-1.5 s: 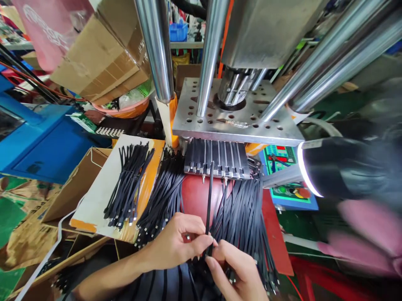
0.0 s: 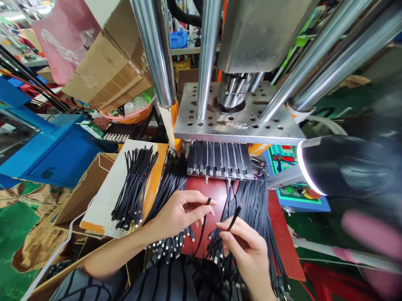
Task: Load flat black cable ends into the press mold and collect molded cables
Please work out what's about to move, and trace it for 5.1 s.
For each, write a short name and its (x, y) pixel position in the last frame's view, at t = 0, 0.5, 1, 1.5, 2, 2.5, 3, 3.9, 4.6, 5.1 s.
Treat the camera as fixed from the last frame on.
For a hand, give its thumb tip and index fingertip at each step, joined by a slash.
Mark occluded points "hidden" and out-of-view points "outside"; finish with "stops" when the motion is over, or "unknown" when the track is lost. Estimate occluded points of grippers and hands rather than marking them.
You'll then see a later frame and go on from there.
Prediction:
flat black cable: (203, 227) (200, 220) hidden hidden hidden hidden hidden hidden hidden hidden
flat black cable: (229, 229) (203, 222) (216, 153) (212, 158) (215, 156) hidden hidden hidden hidden hidden
flat black cable: hidden hidden hidden hidden hidden hidden hidden (189, 204) (221, 221) (212, 236)
flat black cable: hidden hidden hidden hidden hidden hidden hidden (231, 221) (223, 236) (228, 239)
left hand: (214, 208)/(216, 208) (215, 191)/(208, 198) (202, 144)/(202, 138) (202, 176)/(210, 170) (211, 183)/(215, 169) (215, 185)/(216, 166) (214, 142)/(212, 142) (189, 216)/(185, 212) (221, 271)/(212, 278) (231, 213)/(227, 222)
right hand: (221, 228)/(214, 223) (196, 225)/(201, 238) (211, 154)/(223, 164) (210, 150)/(214, 158) (211, 152)/(210, 150) (225, 165)/(213, 159) (220, 134)/(212, 129) (231, 242)/(231, 256) (220, 237)/(217, 252) (220, 236)/(214, 236)

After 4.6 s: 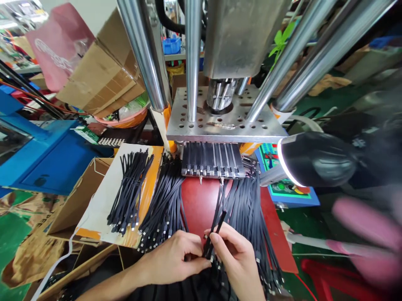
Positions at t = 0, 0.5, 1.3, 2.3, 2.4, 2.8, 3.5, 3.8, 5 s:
flat black cable: (215, 219) (205, 232) (213, 223) (219, 160) (219, 160) (221, 161) hidden hidden hidden
flat black cable: (217, 232) (221, 235) (221, 217) (222, 160) (223, 160) (225, 161) hidden hidden hidden
left hand: (215, 267)/(207, 275) (222, 209)/(218, 218) (232, 208)/(222, 203) (215, 177)/(220, 172) (216, 175)/(221, 171) (218, 172)/(220, 170) (226, 184)/(223, 165) (220, 155)/(218, 147) (173, 193)/(172, 194)
right hand: (213, 233)/(211, 249) (214, 233)/(208, 233) (217, 217)/(219, 232) (217, 154)/(219, 160) (218, 153)/(220, 160) (219, 154)/(223, 159) (232, 164)/(221, 159) (228, 151)/(219, 146) (235, 225)/(237, 235)

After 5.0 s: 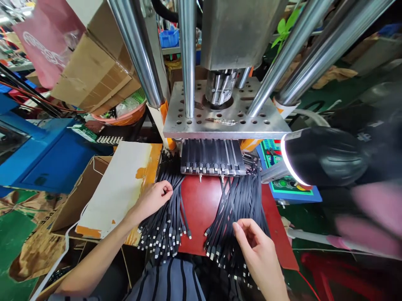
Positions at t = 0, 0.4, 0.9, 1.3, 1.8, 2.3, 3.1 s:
flat black cable: hidden (174, 192) (169, 189) (197, 205) (216, 226) (207, 231) (233, 157)
flat black cable: hidden (226, 211) (217, 215) (212, 217) (221, 217) (216, 229) (238, 159)
left hand: (172, 191)/(171, 193) (172, 196)/(175, 189) (172, 191)/(163, 202) (206, 228)/(206, 245) (219, 257)/(206, 272) (228, 213)/(223, 223) (222, 147)/(220, 153)
right hand: (235, 223)/(236, 234) (228, 227)/(230, 237) (221, 240)/(224, 253) (208, 249)/(211, 266) (212, 230)/(207, 240) (212, 230)/(208, 240) (237, 172)/(251, 185)

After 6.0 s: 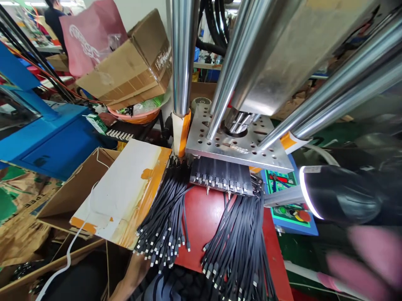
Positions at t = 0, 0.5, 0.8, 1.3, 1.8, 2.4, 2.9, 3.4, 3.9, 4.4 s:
few loose black cables: hidden hidden hidden hidden (156, 201) (129, 195) (160, 201) hidden hidden hidden
left hand: (166, 269)/(178, 240) (168, 261)/(174, 239) (140, 297)/(146, 297) (172, 205)/(168, 209) (163, 206)/(157, 211) (127, 201)/(119, 211) (166, 205)/(160, 208) (171, 193)/(164, 199) (162, 202)/(156, 209) (162, 199)/(154, 207)

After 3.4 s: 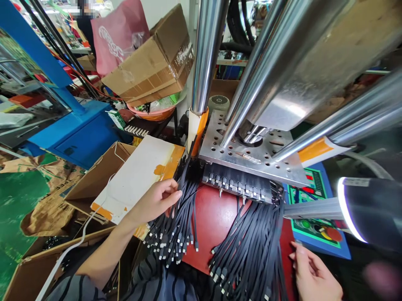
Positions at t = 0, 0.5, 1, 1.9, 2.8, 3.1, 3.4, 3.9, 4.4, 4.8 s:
left hand: (183, 191)/(176, 197) (173, 199)/(167, 206) (174, 196)/(166, 204) (184, 205)/(177, 210) (184, 207)/(181, 209) (170, 204)/(170, 204) (158, 210)/(158, 211) (162, 198)/(158, 207) stops
right hand: (297, 247)/(293, 244) (297, 248)/(293, 244) (297, 247)/(292, 244) (299, 251)/(293, 245) (298, 252)/(293, 244) (300, 251)/(294, 245) (297, 251)/(292, 245) (298, 249)/(294, 264) (299, 247)/(299, 266) (279, 233)/(280, 240)

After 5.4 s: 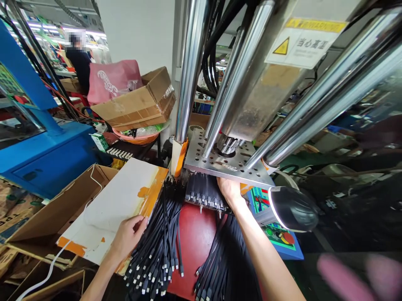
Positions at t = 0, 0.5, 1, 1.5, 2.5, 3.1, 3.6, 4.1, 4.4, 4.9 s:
bunch of molded black cables: (212, 195) (212, 193) (210, 270) outside (125, 208) (132, 200) (136, 203) stops
flat black cable: hidden hidden hidden hidden (176, 249) (179, 240) (194, 251) (201, 244) (200, 244) (202, 254)
flat black cable: hidden hidden hidden hidden hidden hidden hidden (209, 252) (216, 254) (202, 274)
left hand: (148, 218)/(144, 229) (157, 214)/(157, 216) outside outside (120, 209)/(126, 208) (128, 211)/(127, 202) (196, 268)/(203, 285) (206, 263)/(209, 269) (205, 257)/(207, 261) (207, 258)/(213, 275)

